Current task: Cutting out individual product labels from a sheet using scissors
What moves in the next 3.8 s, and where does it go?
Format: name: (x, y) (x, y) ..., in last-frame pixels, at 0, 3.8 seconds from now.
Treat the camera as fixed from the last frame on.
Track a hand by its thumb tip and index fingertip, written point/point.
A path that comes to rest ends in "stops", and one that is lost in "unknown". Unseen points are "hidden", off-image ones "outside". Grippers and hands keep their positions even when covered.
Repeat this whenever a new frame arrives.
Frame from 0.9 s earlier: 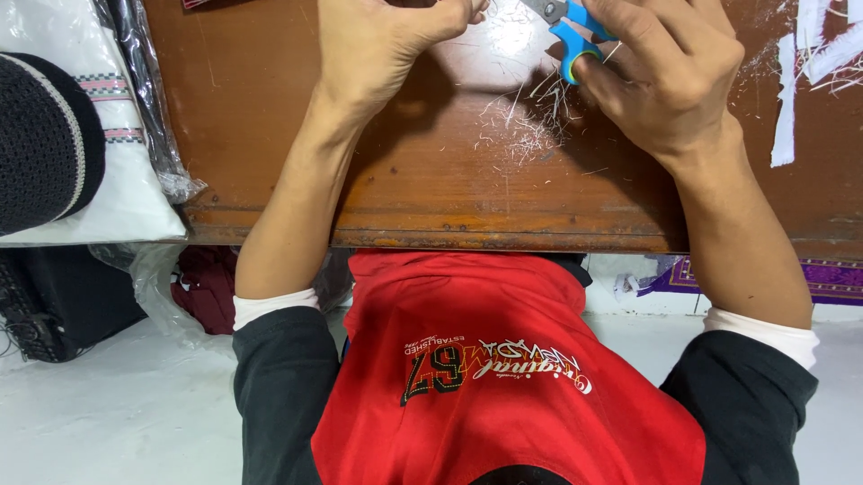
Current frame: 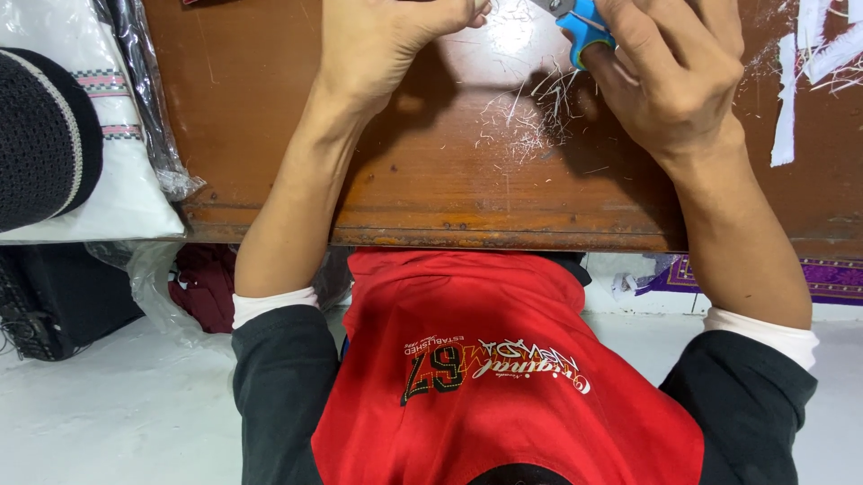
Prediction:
blue-handled scissors: (572, 13) (566, 64)
left hand: (478, 8)/(419, 2) outside
right hand: (612, 8)/outside (573, 126)/(567, 82)

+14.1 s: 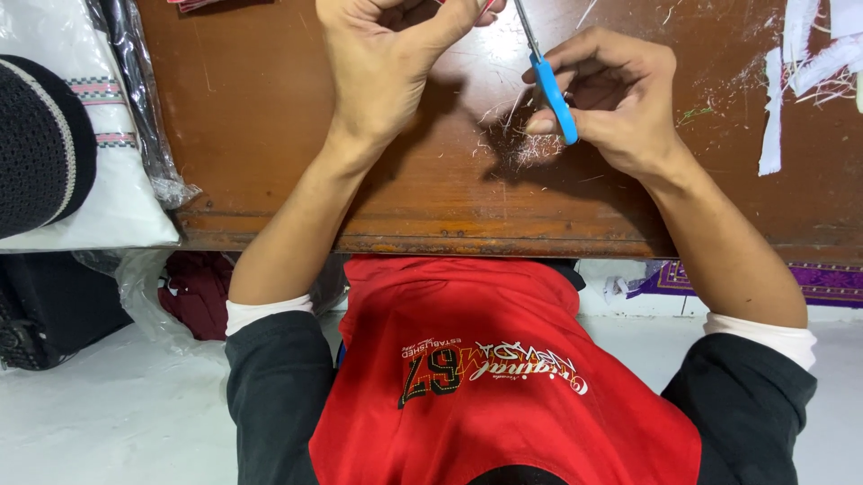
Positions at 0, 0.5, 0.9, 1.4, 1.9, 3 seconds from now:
blue-handled scissors: (541, 66) (542, 68) (535, 65) (577, 40) (557, 56) (554, 31)
red-bordered white Alpha label: (465, 3) (443, 6) (462, 6) (495, 9) (490, 6) hidden
left hand: outside outside/(448, 40) outside/(486, 2) (511, 3)/(506, 23) outside unknown
right hand: (526, 130)/(542, 73) (530, 129)/(543, 75) (531, 129)/(535, 73) (564, 111)/(571, 49) (536, 120)/(559, 63) (560, 51)/(583, 26)

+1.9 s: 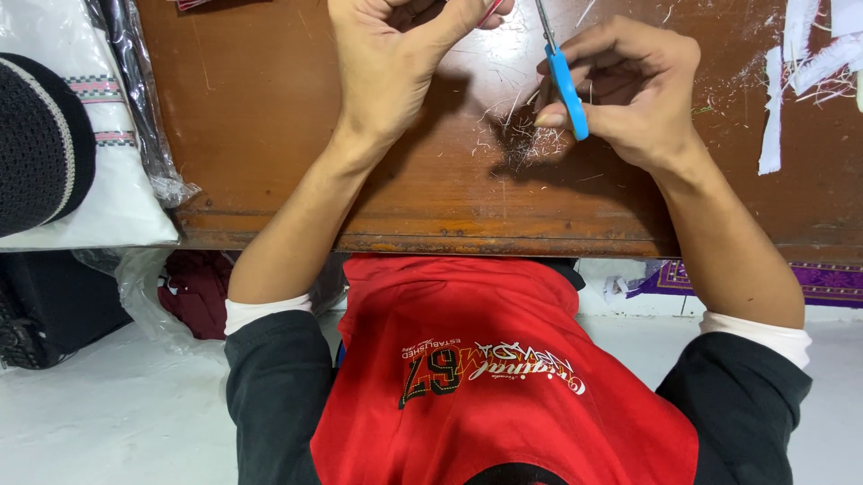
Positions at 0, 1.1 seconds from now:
blue-handled scissors: (556, 57) (553, 32)
right hand: (534, 120)/(558, 63) (559, 51)/(582, 27)

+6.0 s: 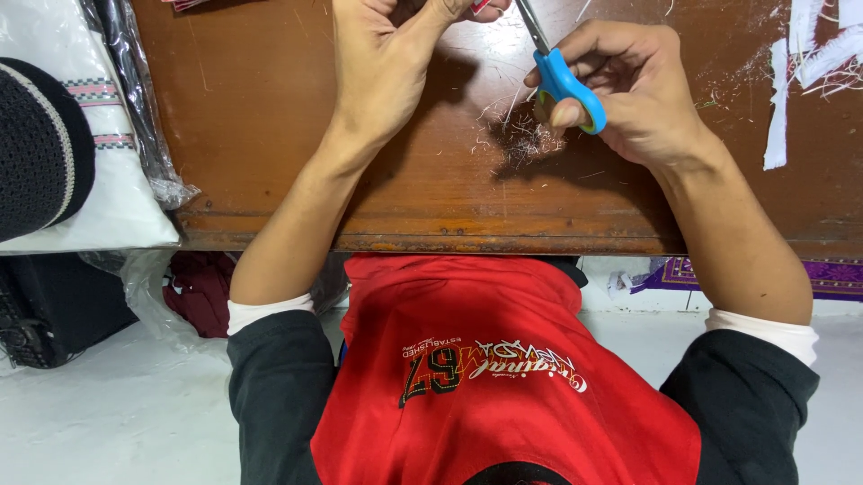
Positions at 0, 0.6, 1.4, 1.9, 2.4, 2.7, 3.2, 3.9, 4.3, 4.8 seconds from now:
blue-handled scissors: (549, 59) (623, 14) (606, 27) (592, 23) (588, 18) (589, 19) (594, 38) (554, 59) (549, 62) (601, 18)
red-bordered white Alpha label: (480, 5) (533, 7) (520, 16) (528, 27) (531, 27) (527, 33) (485, 8) (472, 11) (467, 14) (536, 59)
left hand: outside (519, 9)/outside (547, 30)/outside (553, 35)/(556, 22) (541, 42)/(535, 34) (540, 52)/(537, 39) outside/(452, 27) outside/(443, 31) outside/(451, 15) (539, 24)/(535, 16)
right hand: (555, 125)/(548, 75) (572, 21)/(602, 11) (561, 31)/(614, 26) (572, 37)/(594, 31) (574, 47)/(588, 28) (566, 38)/(594, 24) (577, 100)/(580, 61) (552, 113)/(560, 93) (548, 118)/(560, 96) (557, 35)/(592, 19)

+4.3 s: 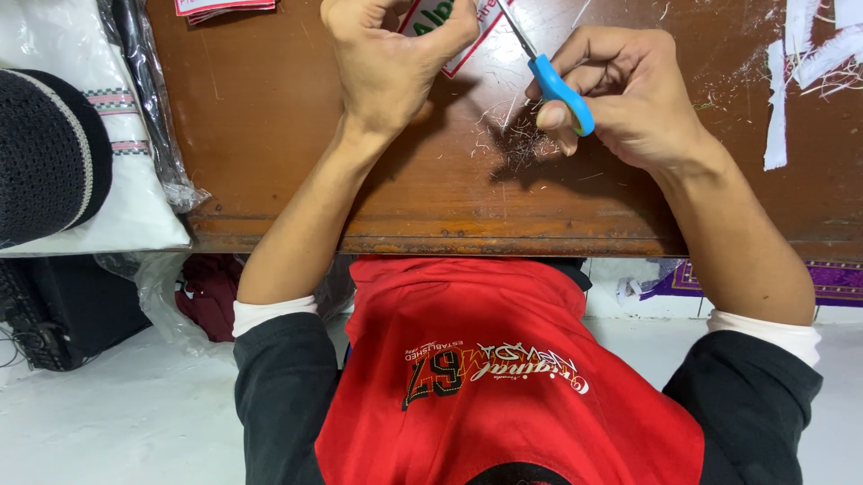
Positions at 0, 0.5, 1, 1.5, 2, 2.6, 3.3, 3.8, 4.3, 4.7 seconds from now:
blue-handled scissors: (539, 65) (590, 22) (623, 21) (595, 24) (587, 26) (576, 28) (571, 31) (569, 32) (561, 36) (560, 38)
red-bordered white Alpha label: (458, 20) (527, 62) (543, 36) (524, 64) (521, 75) (518, 88) (517, 97) (516, 101) (512, 106) (512, 111)
left hand: outside/(443, 21) (528, 28)/(525, 22) (495, 12)/(479, 24) outside/(496, 37) (498, 25)/(493, 46) (533, 61)/(522, 27) (520, 58)/(509, 32) (478, 7)/(481, 18) outside/(485, 36) outside/(497, 29)
right hand: (539, 119)/(551, 98) (547, 40)/(581, 23) (583, 9)/(625, 11) (554, 44)/(598, 36) (546, 54)/(582, 33) (542, 67)/(573, 38) (540, 76)/(570, 41) (541, 83)/(570, 46) (535, 86)/(565, 48) (533, 92)/(564, 51)

